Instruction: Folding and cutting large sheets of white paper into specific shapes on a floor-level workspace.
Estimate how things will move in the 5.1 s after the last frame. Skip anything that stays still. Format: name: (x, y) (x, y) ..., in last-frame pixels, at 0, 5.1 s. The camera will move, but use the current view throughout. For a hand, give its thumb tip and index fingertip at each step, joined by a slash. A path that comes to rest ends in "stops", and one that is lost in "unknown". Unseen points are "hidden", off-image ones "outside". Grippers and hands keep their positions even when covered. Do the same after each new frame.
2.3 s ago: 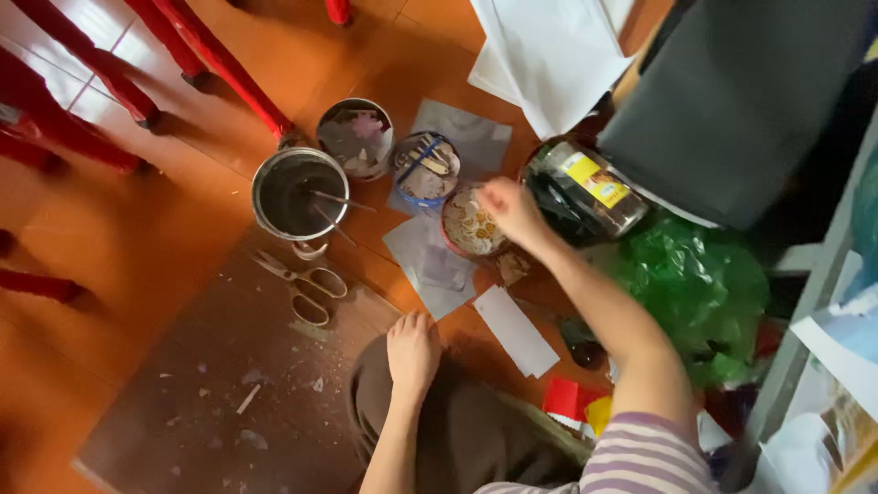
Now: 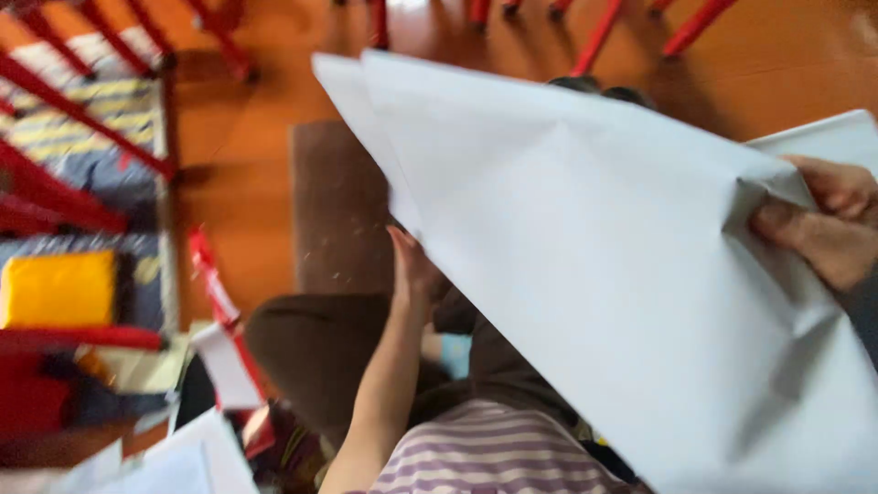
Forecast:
large white paper sheet: (604, 261) (378, 159)

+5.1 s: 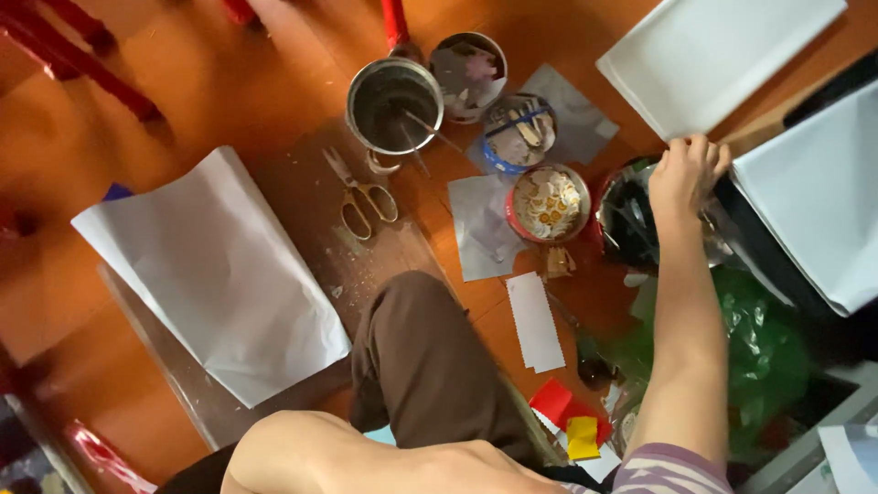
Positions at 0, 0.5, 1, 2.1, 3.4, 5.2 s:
large white paper sheet: (219, 274) (219, 274) (219, 274) (250, 279) outside (241, 233)
right hand: (668, 152)/(666, 146) (407, 307)/(402, 303) (370, 326)/(363, 326) (308, 399)/(301, 382) (252, 406)/(260, 398) (390, 242)/(394, 243)

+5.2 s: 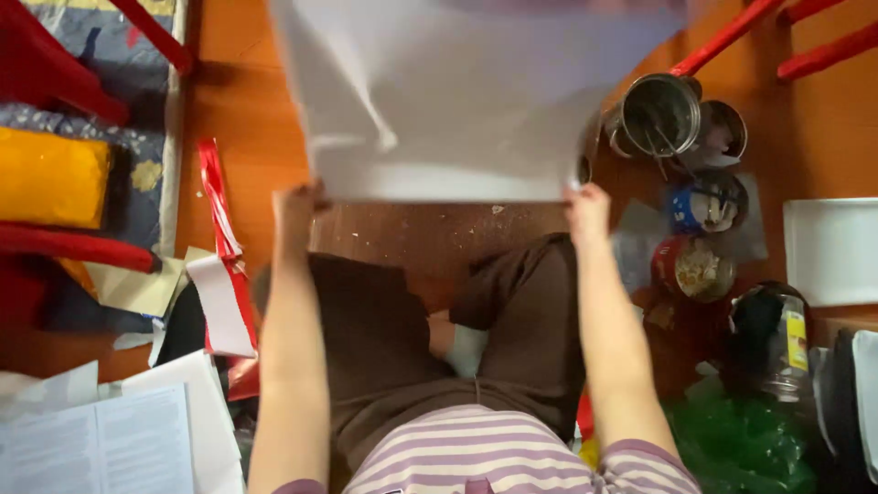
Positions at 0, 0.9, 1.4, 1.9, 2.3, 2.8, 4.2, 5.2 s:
large white paper sheet: (460, 96) (434, 156) stops
gold-handled scissors: (571, 163) (571, 163) (571, 163) (571, 163) (571, 163) (571, 163) (606, 173) (599, 187)
left hand: (317, 175)/(318, 185) (328, 215)/(319, 225) (335, 219)/(321, 226) (437, 214)/(434, 184) (438, 214)/(436, 189) (437, 213)/(436, 186) stops
right hand: (571, 188)/(574, 190) (528, 230)/(539, 224) (531, 226)/(543, 224) (528, 227)/(540, 228) (530, 231)/(539, 232) (530, 231)/(539, 231) (557, 188)/(576, 178) (541, 181)/(549, 185)

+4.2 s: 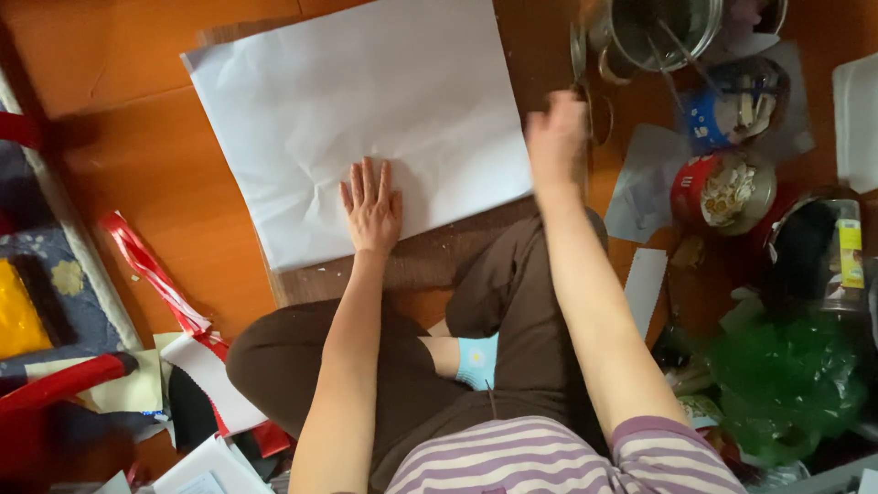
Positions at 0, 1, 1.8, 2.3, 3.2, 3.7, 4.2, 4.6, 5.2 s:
large white paper sheet: (364, 130) (369, 129) (378, 135) (405, 108) (449, 162) (423, 131) (414, 124) stops
left hand: (397, 196)/(385, 163) (398, 197)/(388, 164) (265, 188)/(235, 172) (416, 243)/(428, 192) (385, 246)/(406, 228) (359, 211)/(355, 225) (343, 193)/(337, 214) (335, 189)/(334, 201) (333, 190)/(332, 203)
right hand: (526, 126)/(546, 107) (508, 112)/(518, 112) (497, 120)/(507, 113) (524, 134)/(527, 126) (410, 269)/(400, 263) (542, 98)/(516, 128) (525, 125)/(528, 123) stops

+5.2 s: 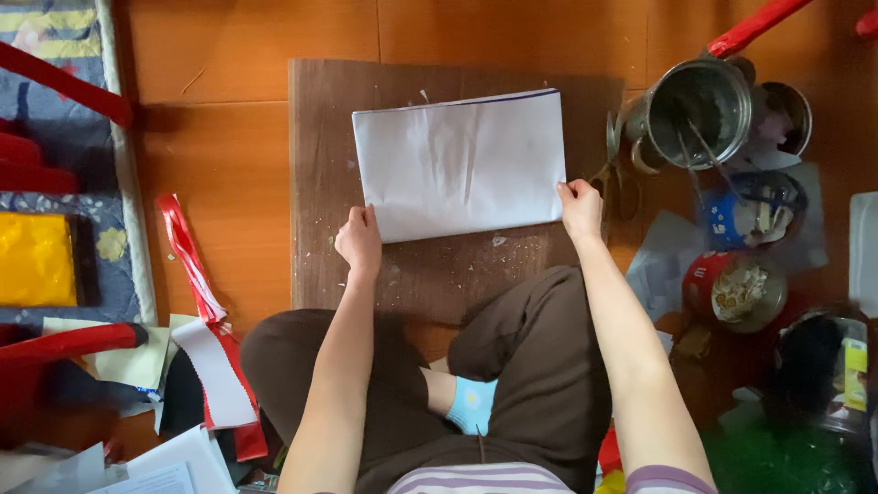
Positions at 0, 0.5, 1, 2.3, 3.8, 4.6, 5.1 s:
large white paper sheet: (461, 166) (461, 164) (460, 163) (459, 163) (464, 166) (457, 205) (447, 198)
left hand: (373, 207)/(368, 219) (374, 204)/(367, 217) (373, 202)/(363, 196) (444, 233)/(450, 201) (414, 240)/(403, 204) (435, 267)/(456, 256) (419, 250)/(412, 246)
right hand: (560, 184)/(563, 188) (560, 183)/(564, 186) (561, 182)/(564, 187) (543, 192)/(550, 179) (546, 203)/(560, 206) (435, 354)/(421, 355) (500, 181)/(474, 198)

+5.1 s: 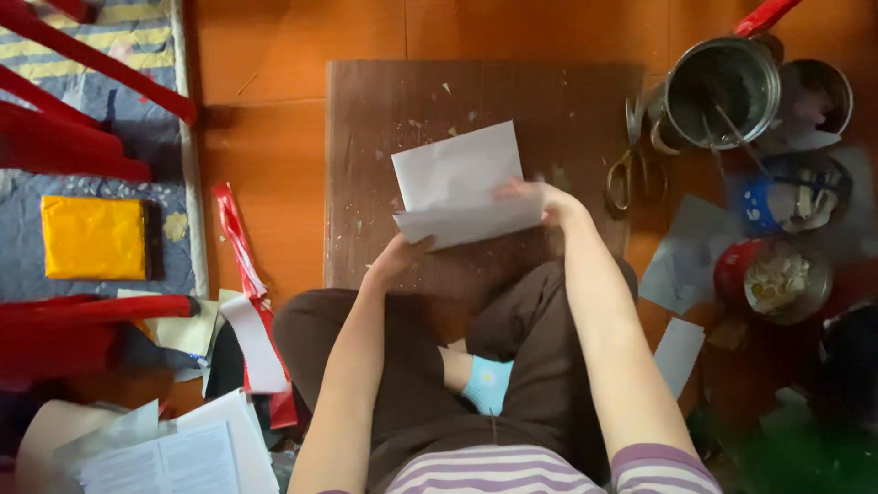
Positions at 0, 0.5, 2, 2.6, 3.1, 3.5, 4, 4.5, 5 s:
large white paper sheet: (464, 189) (466, 199) (464, 190) (458, 183) (455, 186) (441, 188) (454, 189) (452, 192) (458, 196)
left hand: (437, 240)/(431, 237) (420, 210)/(421, 236) (431, 195)/(416, 169) (430, 194)/(415, 166) (427, 192)/(412, 166) (465, 204)/(459, 176) (428, 224)/(417, 194) (431, 225)/(421, 195) (406, 222)/(371, 202)
right hand: (513, 170)/(490, 189) (518, 195)/(524, 203) (515, 181)/(523, 191) (459, 178)/(457, 175) (472, 167)/(478, 135) (468, 165)/(475, 133) (438, 183)/(438, 158) (516, 180)/(520, 163) (493, 199)/(500, 199)

